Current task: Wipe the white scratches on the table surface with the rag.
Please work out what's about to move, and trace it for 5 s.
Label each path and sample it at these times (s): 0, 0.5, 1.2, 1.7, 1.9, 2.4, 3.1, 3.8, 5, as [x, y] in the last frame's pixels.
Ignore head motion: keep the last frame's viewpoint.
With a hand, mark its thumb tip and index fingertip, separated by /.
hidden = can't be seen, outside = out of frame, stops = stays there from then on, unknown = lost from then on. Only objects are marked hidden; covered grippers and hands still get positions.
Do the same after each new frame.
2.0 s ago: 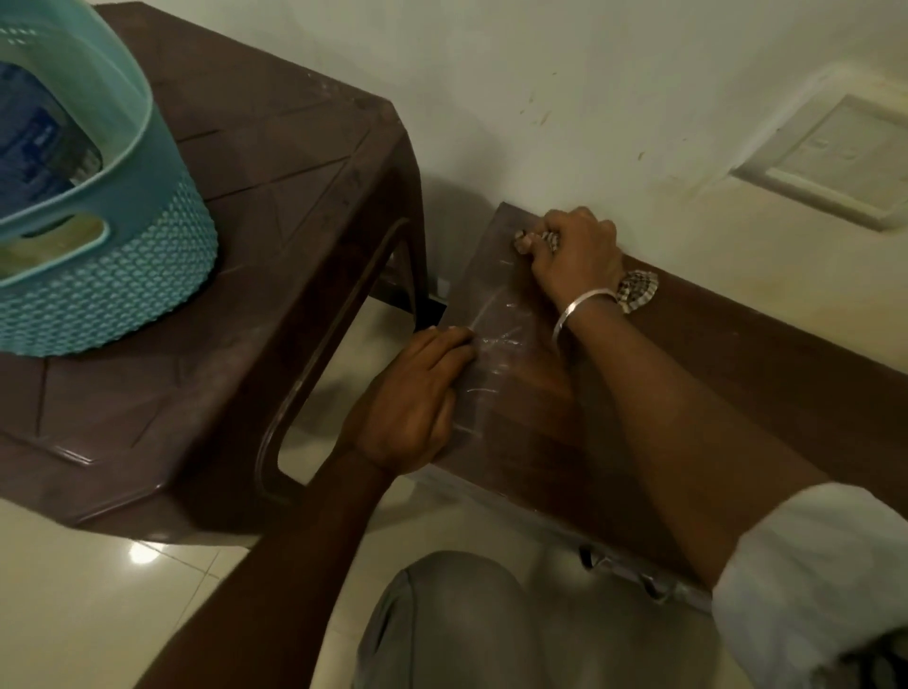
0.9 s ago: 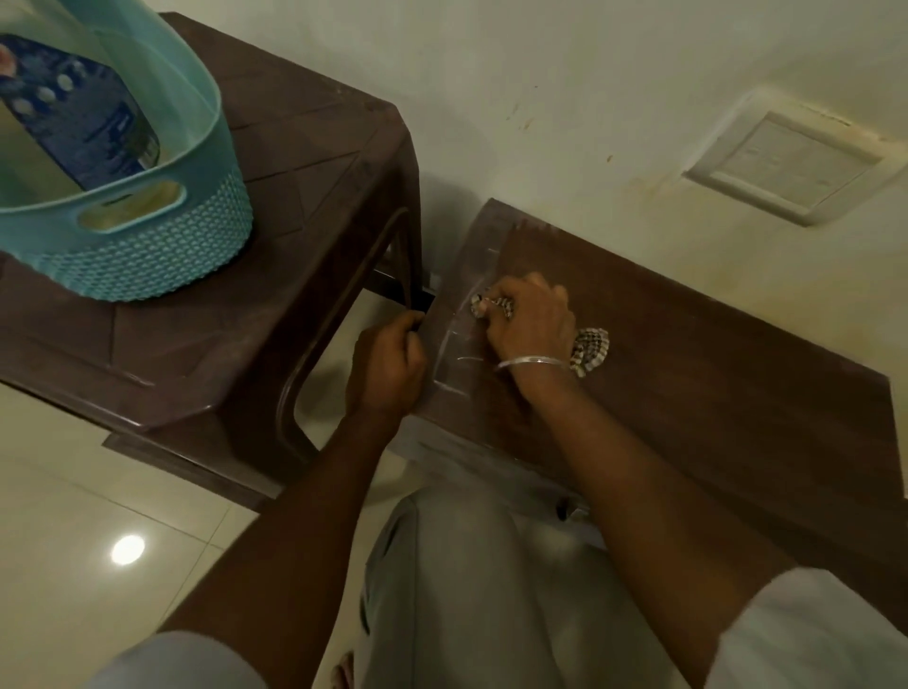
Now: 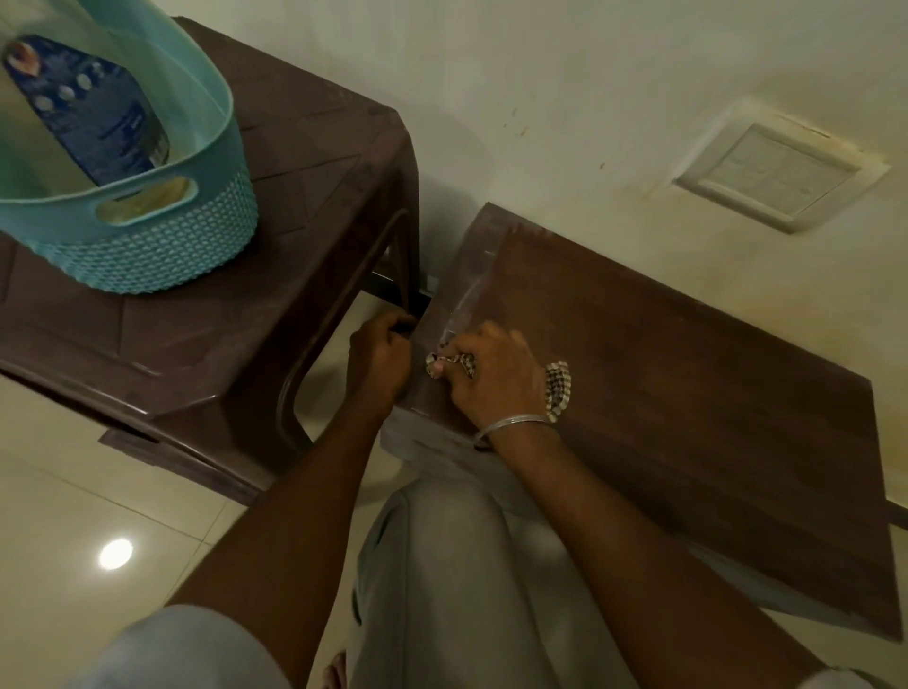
checkered rag: [460, 364] [439, 349] [447, 342] [473, 299] [489, 242] [500, 209] [587, 245] [541, 233] [857, 384]
left hand: [394, 335]/[412, 319] [387, 298]/[436, 306] [405, 281]/[451, 288] [446, 235]/[468, 263] [457, 237]/[473, 247] [488, 217]/[493, 212] [485, 199]/[493, 207] [498, 229]/[493, 202] [792, 365]/[777, 333]
right hand: [439, 365]/[445, 361] [423, 346]/[427, 342] [429, 344]/[429, 340] [457, 299]/[455, 296] [480, 244]/[480, 240] [496, 206]/[492, 205] [585, 238]/[585, 240] [535, 231]/[532, 229] [858, 382]/[855, 378]

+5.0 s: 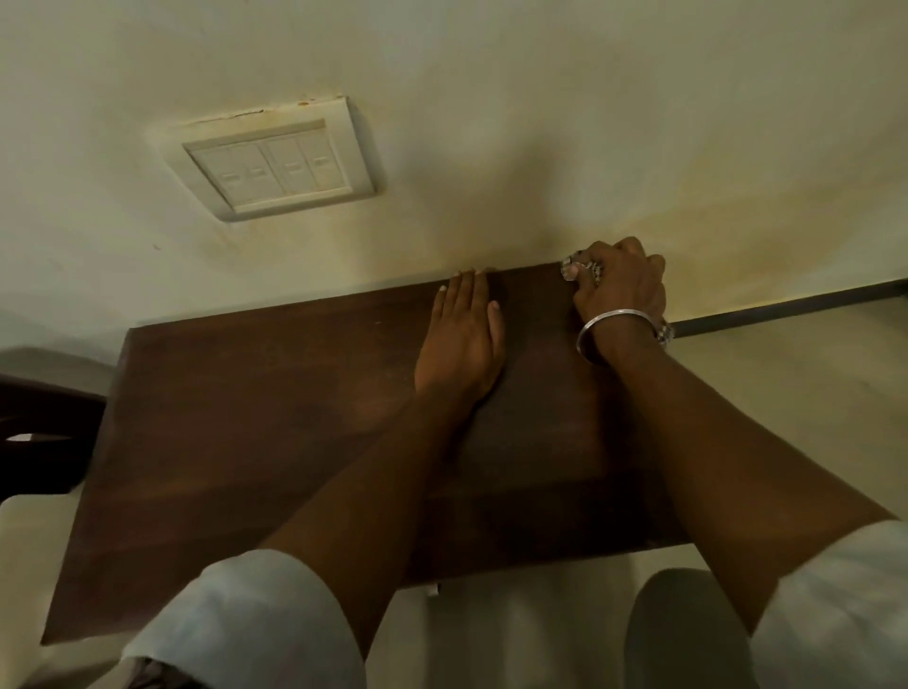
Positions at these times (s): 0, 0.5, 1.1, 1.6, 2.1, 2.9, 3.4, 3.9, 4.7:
checkered rag: [586, 270] [631, 374] [673, 497] [568, 541] [365, 575] [180, 535] [210, 400] [211, 355] [226, 503]
left hand: [493, 305]/[478, 273] [541, 395]/[526, 351] [509, 543]/[496, 480] [405, 521]/[397, 453] [179, 533]/[174, 468] outside/[64, 511] outside/[98, 414] [59, 482]/[87, 441] [43, 548]/[69, 492]
right hand: [583, 269]/[583, 264] [624, 380]/[623, 369] [660, 514]/[669, 491] [566, 552]/[574, 531] [367, 577]/[363, 566] [75, 583]/[47, 574] [96, 407]/[102, 398] [102, 359]/[114, 348] [76, 546]/[89, 525]

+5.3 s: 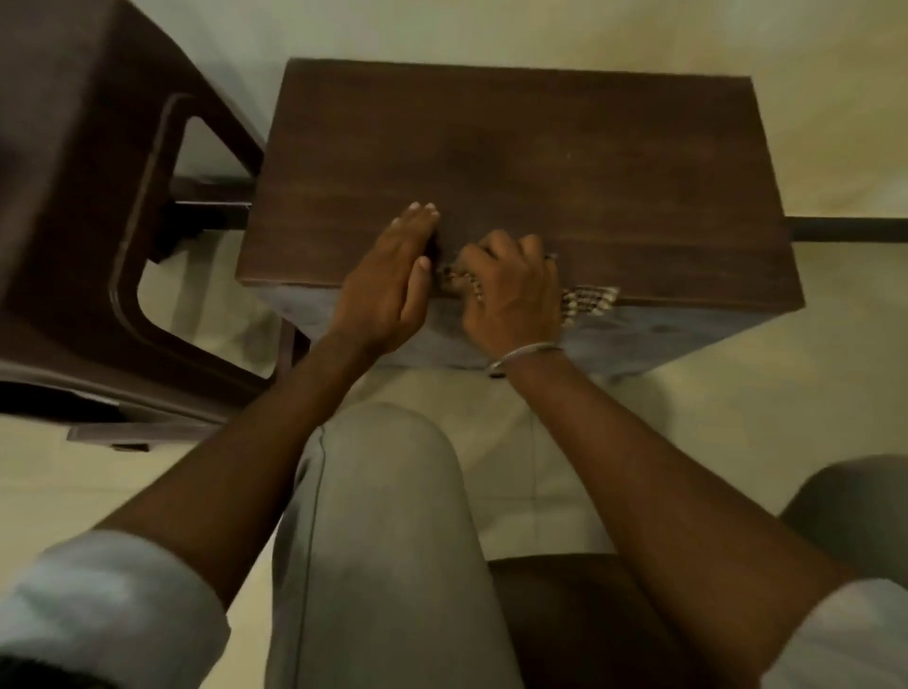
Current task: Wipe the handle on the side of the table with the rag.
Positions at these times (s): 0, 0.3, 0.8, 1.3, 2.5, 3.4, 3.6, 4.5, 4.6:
checkered rag: [576, 301] [513, 313] [542, 335] [529, 338] [529, 340] [528, 346] [498, 366] [475, 335] [474, 337]
left hand: [425, 254]/[429, 213] [468, 308]/[477, 250] [474, 313]/[481, 260] [473, 316]/[478, 262] [468, 320]/[477, 265] [466, 321]/[478, 267] [468, 327]/[476, 269] stops
right hand: [473, 280]/[466, 275] [513, 312]/[517, 301] [527, 330]/[551, 330] [523, 349]/[540, 335] [524, 348]/[543, 330] [524, 349]/[550, 340] [479, 368]/[508, 358] [464, 335]/[492, 329] [463, 336]/[487, 326]

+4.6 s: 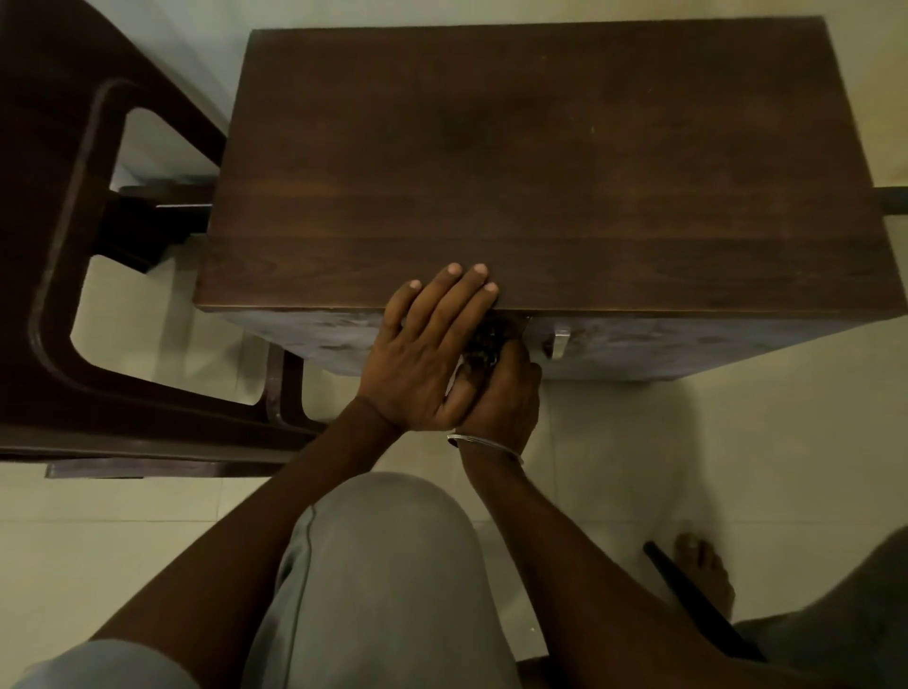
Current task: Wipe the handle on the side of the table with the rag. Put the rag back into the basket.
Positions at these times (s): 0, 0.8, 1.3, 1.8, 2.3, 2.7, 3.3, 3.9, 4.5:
checkered rag: [482, 354] [494, 357] [495, 360] [500, 355] [494, 367] [495, 398] [711, 308] outside outside
left hand: [480, 353]/[482, 276] [475, 353]/[485, 272] [475, 348]/[483, 269] [476, 347]/[486, 270] [478, 346]/[484, 273] [459, 350]/[480, 288] [556, 285]/[554, 190] unknown
right hand: [470, 354]/[497, 339] [477, 354]/[485, 337] [475, 359]/[482, 345] [481, 345]/[484, 337] [483, 367]/[490, 348] [488, 398]/[496, 380] [660, 345]/[729, 286] unknown

